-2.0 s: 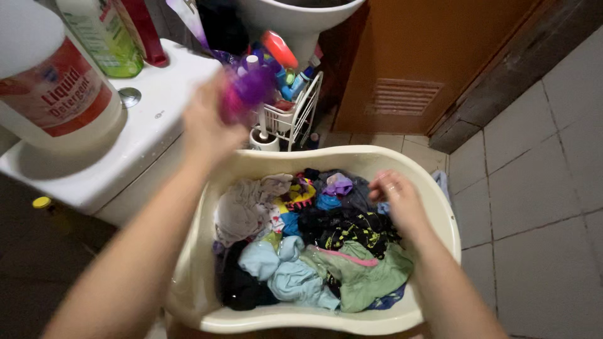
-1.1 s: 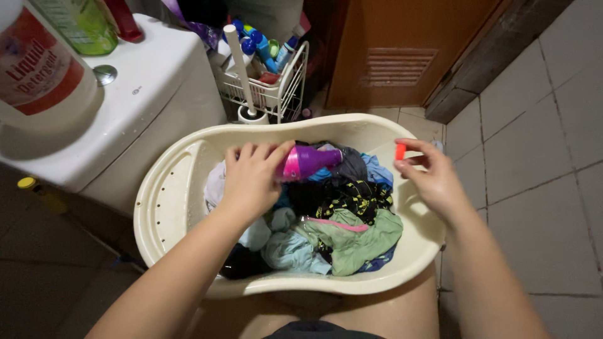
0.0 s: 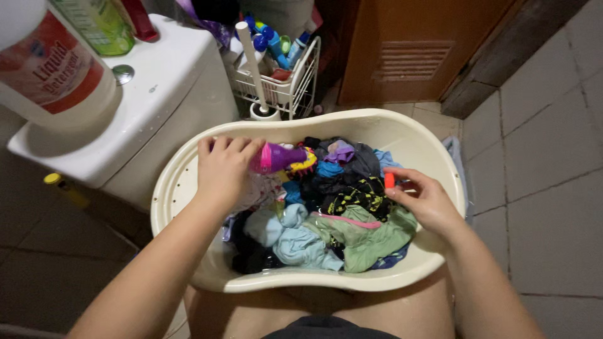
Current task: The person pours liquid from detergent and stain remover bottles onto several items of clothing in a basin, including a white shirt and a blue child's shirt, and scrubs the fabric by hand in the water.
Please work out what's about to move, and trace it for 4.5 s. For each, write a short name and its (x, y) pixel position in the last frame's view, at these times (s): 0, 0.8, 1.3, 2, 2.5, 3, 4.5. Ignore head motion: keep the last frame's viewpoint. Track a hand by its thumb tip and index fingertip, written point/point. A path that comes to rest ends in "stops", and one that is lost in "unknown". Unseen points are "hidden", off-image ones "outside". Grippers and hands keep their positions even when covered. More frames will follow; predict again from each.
purple stain remover bottle: (253, 157) (171, 168) (183, 235) (228, 232) (199, 223) (237, 195) (284, 207)
orange bottle cap: (389, 180) (347, 194) (349, 199) (356, 191) (356, 191) (370, 179) hidden
left hand: (245, 166)/(261, 139) (169, 182)/(182, 151) (178, 244)/(196, 214) (218, 243)/(239, 213) (192, 233)/(212, 202) (228, 207)/(244, 176) (295, 234)/(302, 180)
right hand: (389, 194)/(386, 174) (348, 207)/(343, 189) (351, 212)/(348, 192) (356, 201)/(355, 187) (356, 201)/(356, 186) (369, 189)/(371, 176) (346, 152)/(347, 166)

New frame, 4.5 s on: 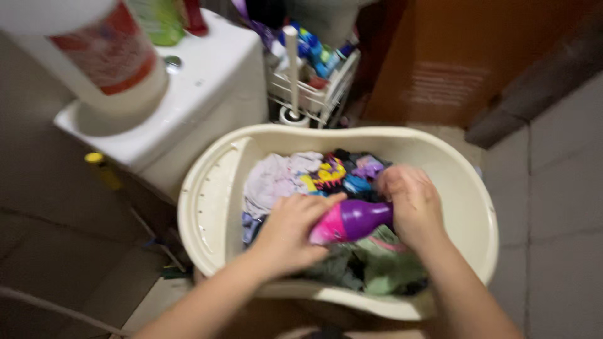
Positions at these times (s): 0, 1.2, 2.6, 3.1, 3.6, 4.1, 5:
purple stain remover bottle: (332, 223) (190, 33) stops
white shirt: (282, 186) (282, 186) (356, 219) (341, 228) (346, 204) (339, 197) (330, 216)
left hand: (325, 248)/(339, 195) (267, 158)/(272, 148) (320, 186)/(315, 179) (355, 210)/(356, 204) (311, 169)/(307, 162) (307, 157)/(319, 145) (345, 198)/(340, 191)
right hand: (389, 173)/(383, 186) (313, 213)/(312, 207) (393, 209)/(389, 199) (348, 214)/(340, 191) (413, 164)/(410, 171) (404, 209)/(390, 192) (351, 209)/(351, 198)

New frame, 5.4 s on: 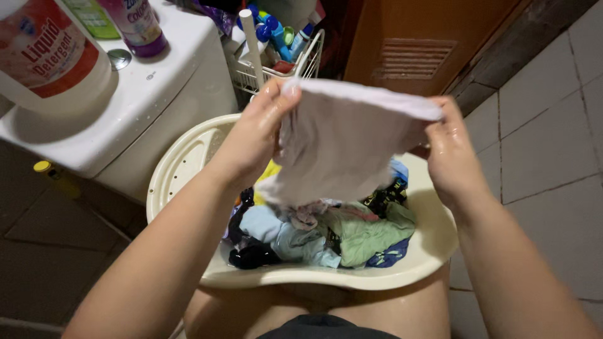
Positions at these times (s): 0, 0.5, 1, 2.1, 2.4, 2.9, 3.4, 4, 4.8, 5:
white shirt: (339, 143) (344, 176) (324, 187) (308, 193) (308, 175) (322, 161) (316, 161) (324, 159) (341, 161) (323, 149)
left hand: (291, 93)/(298, 105) (320, 210)/(320, 194) (322, 183)/(317, 177) (293, 140)/(290, 152) (291, 134)/(289, 127) (279, 130)/(294, 128) (345, 177)/(338, 176) (315, 163)/(316, 151) (288, 132)/(292, 135) (251, 120)/(263, 119)
right hand: (429, 125)/(416, 115) (330, 200)/(325, 181) (329, 183)/(327, 177) (309, 165)/(296, 170) (331, 153)/(319, 153) (354, 139)/(353, 127) (330, 158)/(320, 160) (340, 150)/(331, 143) (382, 131)/(371, 123) (371, 137)/(374, 121)

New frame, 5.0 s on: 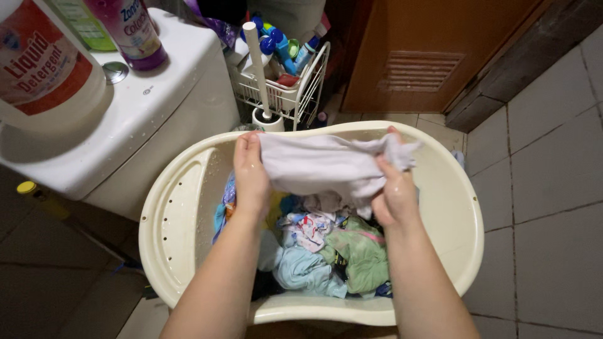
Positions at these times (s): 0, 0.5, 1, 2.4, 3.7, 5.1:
white shirt: (328, 168) (321, 191) (329, 196) (355, 187) (329, 209) (343, 201)
left hand: (252, 135)/(264, 134) (370, 223)/(350, 201) (328, 179)/(327, 156) (322, 193)/(326, 179) (312, 161)/(308, 171) (208, 91)/(185, 73)
right hand: (379, 156)/(383, 138) (333, 173)/(315, 176) (341, 169)/(325, 168) (387, 163)/(369, 146) (353, 164)/(328, 164) (404, 158)/(378, 148)

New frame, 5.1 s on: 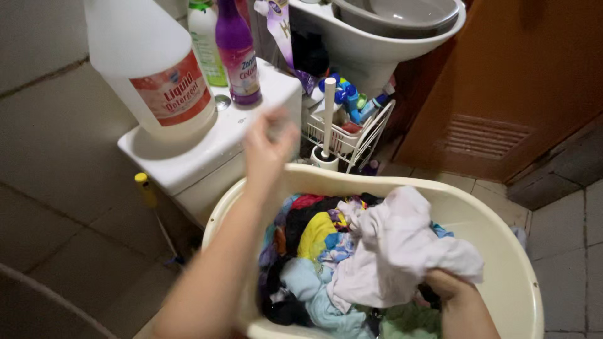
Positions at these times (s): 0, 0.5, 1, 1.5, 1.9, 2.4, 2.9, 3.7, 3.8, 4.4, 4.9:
purple stain remover bottle: (238, 58) (237, 45) (326, 178) (334, 188) (340, 189) (335, 189) (334, 190) (331, 190) (335, 193) (333, 199) (333, 185)
orange bottle cap: hidden hidden (382, 178) (395, 222) (401, 225) (396, 220) (395, 223) (391, 222) (394, 226) (389, 233) (389, 214)
white shirt: (396, 250) (396, 243) (389, 244) (379, 252) (372, 253) stops
left hand: (295, 131)/(279, 115) (258, 67)/(203, 31) (317, 195)/(327, 155) (327, 193)/(349, 172) (331, 191)/(354, 176) (328, 194)/(346, 178) (326, 193)/(343, 181) (328, 192)/(337, 182) (330, 194)/(340, 185) (326, 202)/(338, 193) (330, 187)/(336, 178)
right hand: (466, 220)/(438, 205) (454, 224)/(422, 210) (438, 210)/(397, 198) (412, 209)/(387, 203) (406, 205)/(372, 199) (407, 211)/(364, 208) (410, 211)/(370, 204) (406, 210)/(367, 205) (403, 208)/(365, 207) (408, 209)/(367, 203) (409, 212)/(366, 206)

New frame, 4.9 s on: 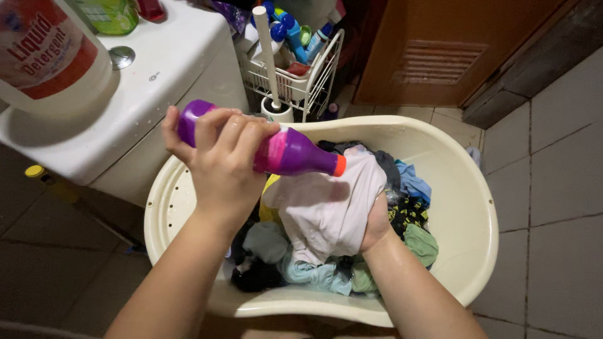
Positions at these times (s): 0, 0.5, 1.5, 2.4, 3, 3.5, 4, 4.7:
purple stain remover bottle: (256, 143) (263, 160) outside outside (141, 58) stops
orange bottle cap: (340, 166) (349, 185) outside hidden hidden hidden hidden hidden
white shirt: (328, 205) (331, 208) (329, 205) (322, 206) (356, 214) (339, 205) (345, 201) (349, 176)
left hand: (270, 145)/(273, 133) (276, 160)/(281, 147) (144, 27)/outside (160, 32)/outside (317, 184)/(325, 188) (298, 191)/(295, 173) (291, 196)/(285, 181) (294, 159)/(293, 136)
right hand: (366, 158)/(319, 159) (365, 156)/(316, 157) (314, 127)/(263, 133) (357, 157)/(313, 157) (415, 172)/(384, 171) (390, 175)/(385, 176) (397, 162)/(393, 168) (424, 155)/(423, 141)

